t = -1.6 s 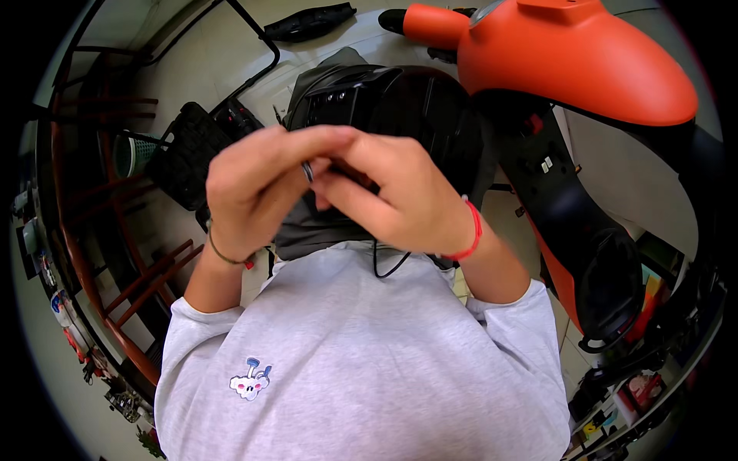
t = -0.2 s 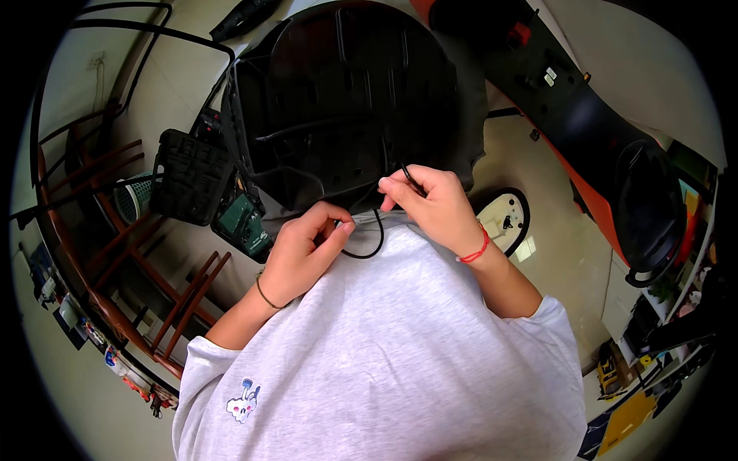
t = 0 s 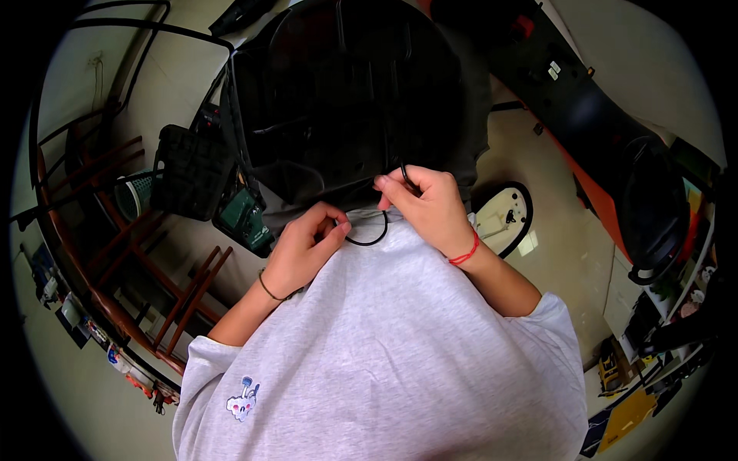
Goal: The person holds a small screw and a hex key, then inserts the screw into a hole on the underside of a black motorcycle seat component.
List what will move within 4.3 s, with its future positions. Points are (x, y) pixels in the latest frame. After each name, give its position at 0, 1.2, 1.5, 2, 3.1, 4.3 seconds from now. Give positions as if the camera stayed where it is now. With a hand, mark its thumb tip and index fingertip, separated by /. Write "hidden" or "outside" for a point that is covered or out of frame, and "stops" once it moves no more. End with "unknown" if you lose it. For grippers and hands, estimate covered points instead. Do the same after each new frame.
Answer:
black L-shaped hex key: (408, 180) hidden hidden hidden (514, 133) (426, 94)
large black plastic seat bucket: (346, 92) (346, 92) (346, 91) (345, 91) (309, 98) (326, 94)
black cover with two white labels: (553, 70) (553, 70) (553, 70) (548, 61) (436, 132) (345, 114)
left hand: (345, 229)/(343, 224) (330, 225)/(321, 219) (302, 224)/(303, 216) (277, 231)/(276, 226) (225, 169)/(226, 157) (274, 132)/(237, 117)
right hand: (384, 182)/(384, 193) (551, 84)/(550, 89) (546, 78)/(543, 83) (545, 77)/(540, 87) (516, 157)/(500, 146) (391, 114)/(387, 102)

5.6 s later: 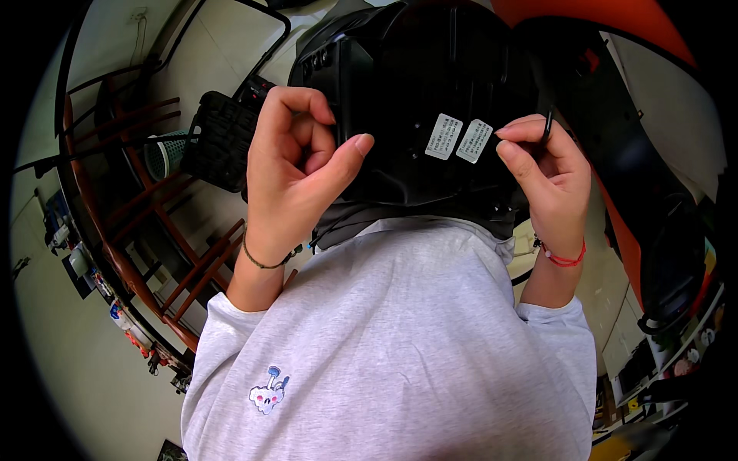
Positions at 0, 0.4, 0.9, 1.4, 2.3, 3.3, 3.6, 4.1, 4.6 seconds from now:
black L-shaped hex key: (547, 128) (553, 121) (532, 119) (548, 129) (515, 126) (497, 158) (495, 155) (492, 176) (492, 177)
large black plastic seat bucket: (429, 104) (429, 104) (425, 104) (417, 102) (416, 103) (435, 107) (433, 106) (429, 116) (427, 123)
black cover with two white labels: (459, 138) (462, 136) (450, 134) (458, 140) (439, 141) (423, 139) stops
left hand: (366, 137)/(328, 115) (368, 148)/(330, 117) (368, 149)/(330, 119) (366, 59)/(357, 20) (370, 134)/(331, 41) (357, 128)/(326, 44) (368, 139)/(326, 48) (373, 130)/(336, 44) (370, 129)/(341, 50)
right hand: (501, 147)/(501, 135) (508, 142)/(508, 132) (490, 139)/(488, 131) (503, 148)/(503, 140) (474, 146)/(473, 134) (468, 153)/(479, 186) (463, 151)/(481, 185) (469, 174)/(475, 200) (463, 178)/(476, 203)

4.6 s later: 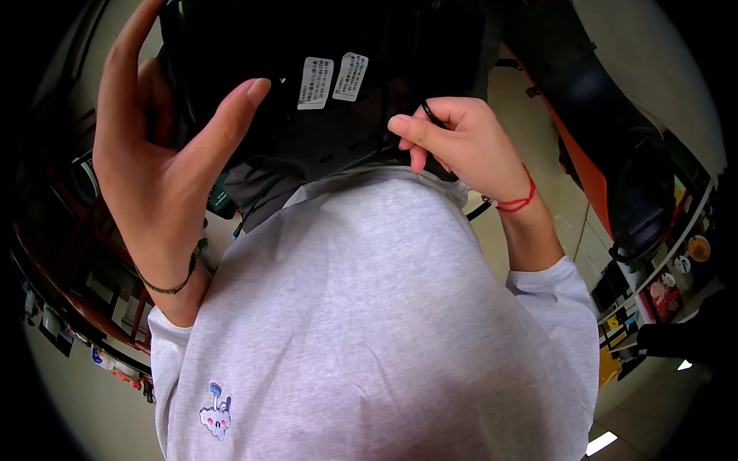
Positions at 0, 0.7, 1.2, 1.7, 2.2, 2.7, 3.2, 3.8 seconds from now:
black L-shaped hex key: (432, 115) (446, 91) (450, 95) (438, 92) (438, 102) (426, 102) (432, 113) (437, 118)
left hand: (250, 86)/outside (254, 85)/outside (239, 87)/(185, 1) (239, 78)/outside (226, 73)/(170, 6) (202, 62)/(157, 21) (192, 71)/(155, 24) (189, 58)/(157, 16)
right hand: (395, 122)/(415, 150) (403, 96)/(412, 109) (408, 115)/(420, 118) (394, 116)/(417, 126) (392, 137)/(420, 130) (384, 141)/(416, 132) (381, 149)/(408, 133) (387, 154)/(408, 140)

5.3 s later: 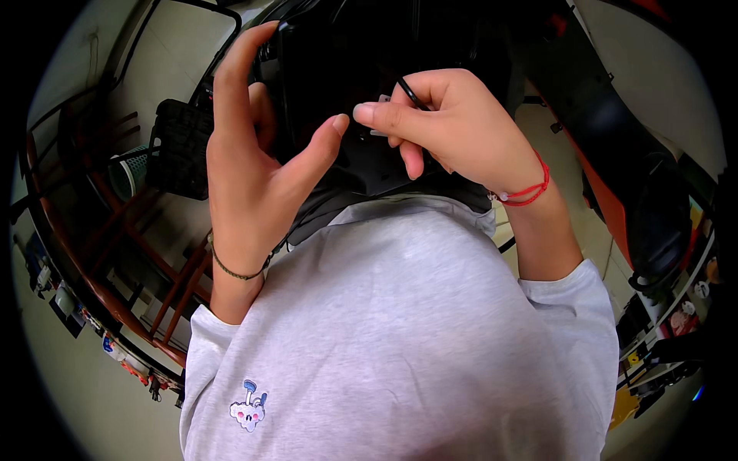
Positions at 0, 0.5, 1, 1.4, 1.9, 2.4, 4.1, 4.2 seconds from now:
black L-shaped hex key: (413, 96) (395, 105) (544, 107) hidden hidden hidden hidden hidden
large black plastic seat bucket: (386, 75) (389, 69) (374, 74) (368, 71) (372, 61) (372, 63) (364, 70) (364, 71)
left hand: (327, 120)/(268, 33) (321, 123)/(261, 39) (289, 134)/(224, 66) (281, 145)/(215, 74) (280, 130)/(214, 60) (281, 129)/(211, 59) (267, 142)/(208, 77) (264, 143)/(209, 78)
right hand: (365, 118)/(404, 146) (350, 120)/(382, 151) (543, 93)/(536, 82) (545, 72)/(543, 68) (554, 53)/(548, 53) (580, 116)/(578, 116) (555, 110)/(577, 117) (552, 103)/(572, 110)

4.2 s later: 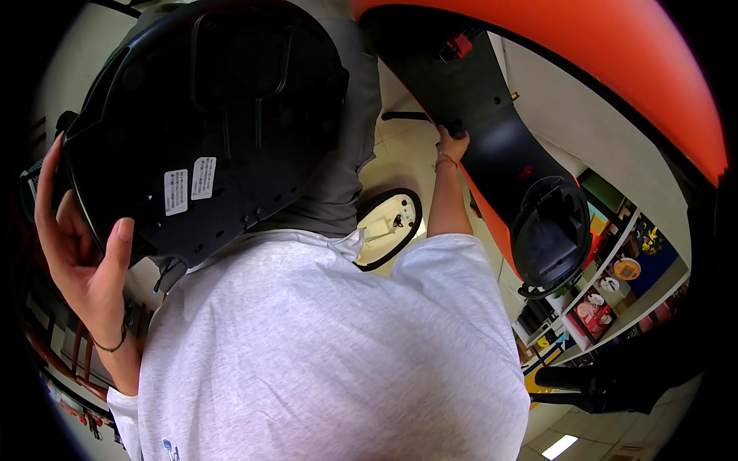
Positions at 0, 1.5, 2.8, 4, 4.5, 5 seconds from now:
black L-shaped hex key: hidden hidden (316, 251) (329, 220) (325, 237) (325, 231)
large black plastic seat bucket: (205, 124) (200, 159) stops
left hand: (116, 219)/(66, 158) (33, 284)/(65, 197) (261, 277)/(289, 274) (279, 282)/(287, 284) (274, 268)/(288, 272) (275, 265)/(286, 266)
right hand: (440, 123)/(462, 129) (403, 135)/(400, 119) (297, 285)/(301, 289) (295, 284)/(299, 258) (285, 278)/(287, 271) (298, 269)/(294, 259)

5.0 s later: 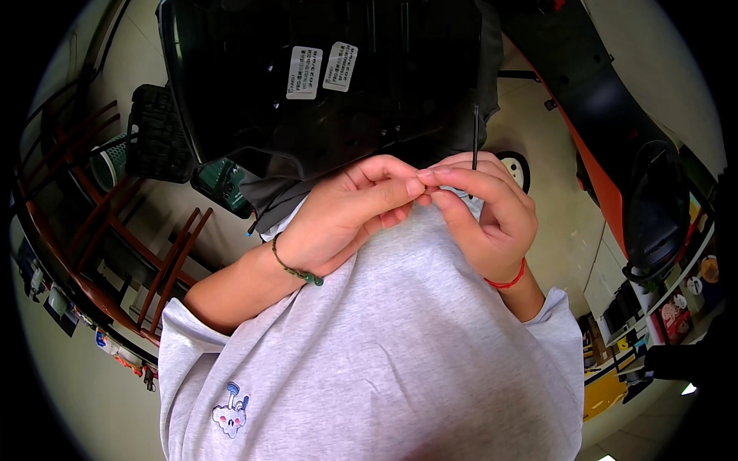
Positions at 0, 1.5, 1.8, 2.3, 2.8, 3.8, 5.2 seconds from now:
black L-shaped hex key: (475, 141) (435, 185) (428, 177) (417, 157) (409, 145) (432, 146) (436, 150)
small silver screw: hidden (414, 171) (406, 166) (391, 141) (385, 132) stops
left hand: (411, 181)/(424, 185) (399, 160)/(412, 170) (392, 156)/(406, 166) (387, 149)/(416, 141) (379, 148)/(415, 135) (404, 139)/(436, 139) (409, 137)/(441, 138)
right hand: (438, 190)/(439, 170) (461, 199)/(464, 192) (464, 195)/(458, 186) (454, 177)/(452, 165) (447, 166)/(444, 152) (451, 186)/(461, 157) (443, 183)/(454, 165)

